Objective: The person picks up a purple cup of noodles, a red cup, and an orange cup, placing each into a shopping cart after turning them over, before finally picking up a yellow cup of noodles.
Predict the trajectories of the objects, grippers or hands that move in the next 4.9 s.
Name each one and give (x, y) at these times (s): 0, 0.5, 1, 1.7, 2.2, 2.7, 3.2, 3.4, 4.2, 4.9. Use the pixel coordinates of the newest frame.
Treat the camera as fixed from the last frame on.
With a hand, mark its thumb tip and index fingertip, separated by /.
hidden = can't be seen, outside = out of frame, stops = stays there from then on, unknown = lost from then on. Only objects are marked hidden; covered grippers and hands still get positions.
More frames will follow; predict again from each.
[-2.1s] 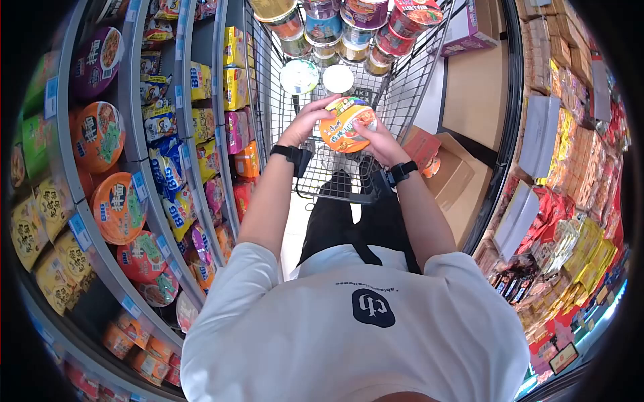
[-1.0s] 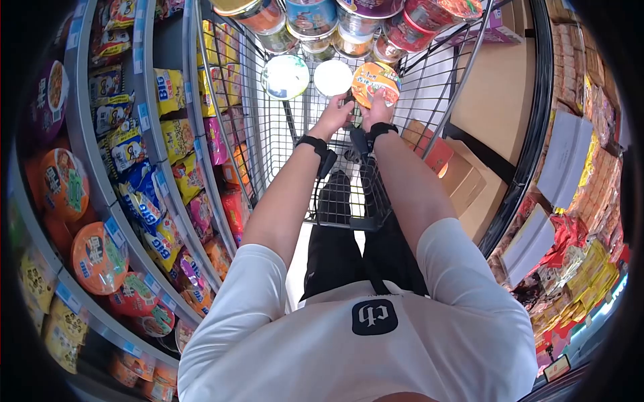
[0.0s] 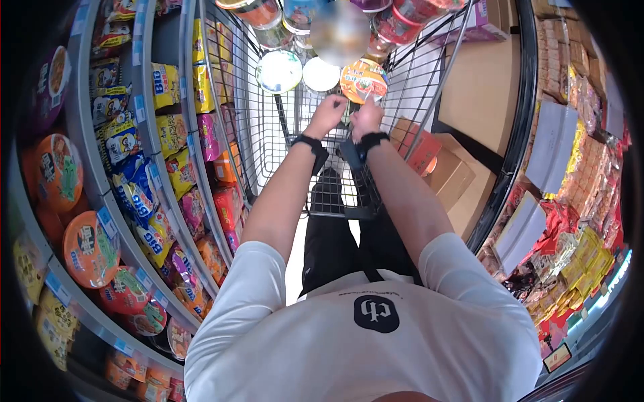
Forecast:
small orange noodle cup: (364, 82) (357, 102) stops
left hand: (345, 106)/(345, 103) (258, 198)/(262, 193) (307, 290)/(312, 290) (334, 306)/(340, 305) (305, 310)/(309, 307) (283, 313)/(286, 309) (203, 382)/(198, 379) (190, 396)/(185, 393) (159, 386)/(154, 380) (137, 376)/(135, 372)
right hand: (367, 95)/(372, 107) (346, 175)/(347, 170) (370, 216)/(366, 210) (358, 221)/(359, 208) (278, 261)/(273, 251) (235, 274)/(233, 265) (162, 383)/(158, 379) (161, 397)/(154, 393) (133, 371)/(117, 371) (129, 379)/(108, 375)

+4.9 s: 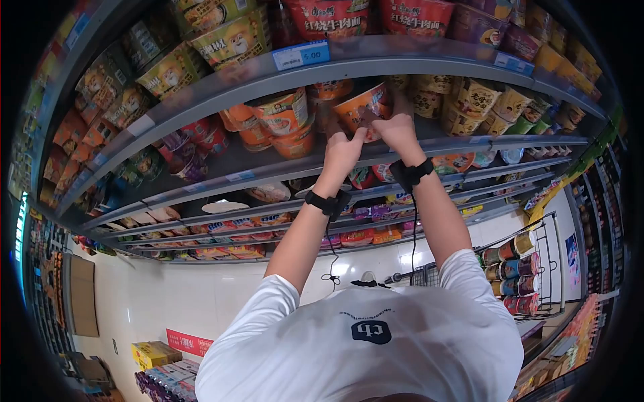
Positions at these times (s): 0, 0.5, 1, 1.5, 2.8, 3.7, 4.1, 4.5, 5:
large orange tomato noodle cup: (364, 111) (370, 127) (374, 192) (376, 245) (445, 290) (478, 275) (479, 297) (482, 304) (477, 309)
left hand: (361, 125)/(335, 112) (376, 139)/(347, 126) (366, 211)/(348, 172) (352, 255)/(355, 225) (444, 303)/(441, 281) (476, 291)/(480, 254) (451, 321)/(485, 269) (457, 314)/(486, 269) (452, 322)/(493, 275)
right hand: (367, 112)/(388, 87) (390, 129)/(407, 109) (387, 207)/(394, 182) (392, 261)/(390, 237) (469, 317)/(469, 287) (478, 302)/(506, 288) (459, 320)/(494, 303) (454, 311)/(503, 316) (446, 322)/(496, 312)

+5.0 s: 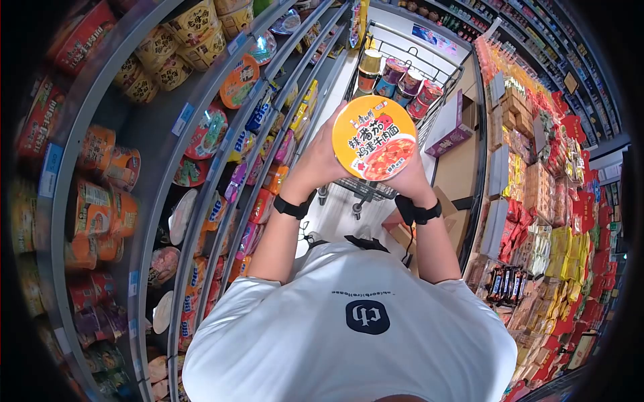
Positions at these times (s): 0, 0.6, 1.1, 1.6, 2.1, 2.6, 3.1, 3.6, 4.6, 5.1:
large orange tomato noodle cup: (374, 139) (404, 143) (428, 141) (448, 142) (435, 123) (424, 103) (425, 94) (425, 74) (418, 78) (402, 70)
left hand: (367, 171)/(343, 103) (397, 174)/(383, 108) (435, 152)/(401, 107) (436, 131)/(424, 128) (419, 105)/(429, 118) (417, 90)/(404, 86) (415, 87)/(408, 82) (414, 72)/(414, 72) (389, 66)/(391, 63) (394, 67)/(398, 70)
right hand: (363, 178)/(392, 121) (399, 176)/(428, 117) (442, 141)/(439, 123) (451, 168)/(475, 123) (440, 143)/(453, 110) (435, 105)/(441, 89) (442, 86)/(436, 80) (443, 74)/(452, 70) (423, 76)/(430, 67) (420, 74)/(423, 72)

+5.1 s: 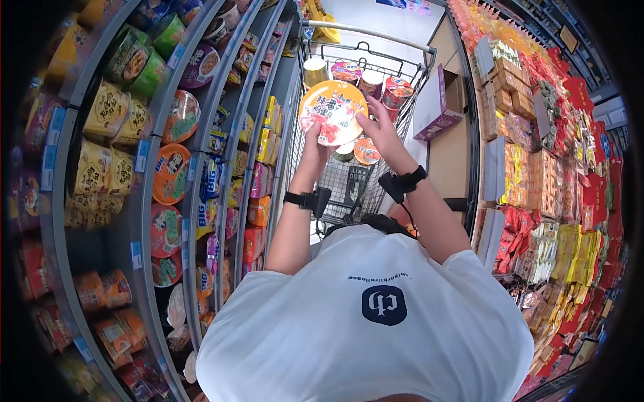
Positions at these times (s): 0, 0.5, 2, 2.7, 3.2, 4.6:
large orange tomato noodle cup: (333, 114) (335, 110) (337, 113) (316, 122) (314, 122) (325, 136)
left hand: (317, 119)/(329, 111) (319, 117)/(317, 106) (321, 124)/(332, 125) (309, 139)/(322, 137) (311, 144)/(316, 147) (318, 304)/(319, 307)
right hand: (358, 117)/(367, 99) (355, 109)/(353, 96) (343, 137)/(363, 106) (325, 136)/(319, 114) (321, 138)/(314, 114) (346, 230)/(350, 220)

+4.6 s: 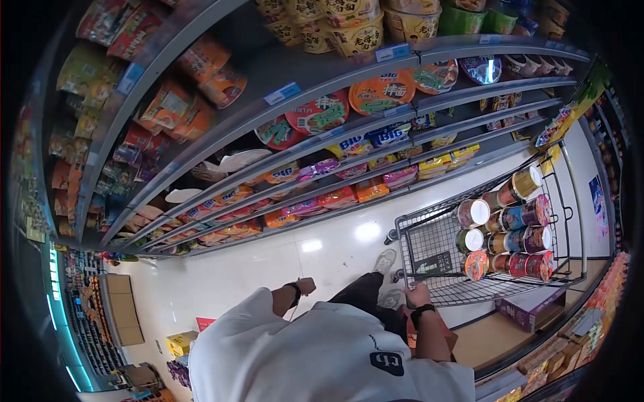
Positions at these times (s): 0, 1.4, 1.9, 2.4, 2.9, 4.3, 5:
left hand: (312, 290)/(309, 292) (290, 312)/(292, 315) (294, 322)/(294, 319) (298, 321)/(300, 318) (297, 314)/(296, 316) (298, 289)/(298, 294) (294, 283)/(296, 288)
right hand: (402, 288)/(412, 286) (424, 290)/(428, 290) (436, 289)/(439, 290) (429, 300)/(439, 293) (410, 321)/(415, 321) (396, 292)/(399, 295) (418, 299)/(424, 299)

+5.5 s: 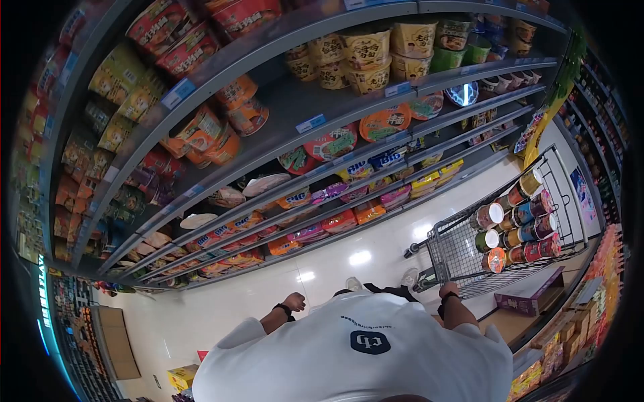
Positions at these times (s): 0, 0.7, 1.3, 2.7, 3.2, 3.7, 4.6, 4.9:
yellow chicken noodle cup: (366, 48) (366, 48) (366, 48) (366, 48) (363, 46) (363, 47) (393, 89) (426, 124)
left hand: (304, 298)/(304, 301) (341, 296)/(340, 299) (340, 292)/(341, 288) (358, 106)/(353, 100) (350, 59)/(331, 51) (366, 56)/(336, 42) (408, 99)/(368, 88) (430, 130)/(402, 118)
right hand: (444, 289)/(447, 287) (454, 283)/(455, 283) (461, 282)/(463, 283) (427, 78)/(419, 68) (385, 54)/(393, 39) (372, 54)/(388, 38) (425, 91)/(424, 71) (457, 123)/(438, 108)

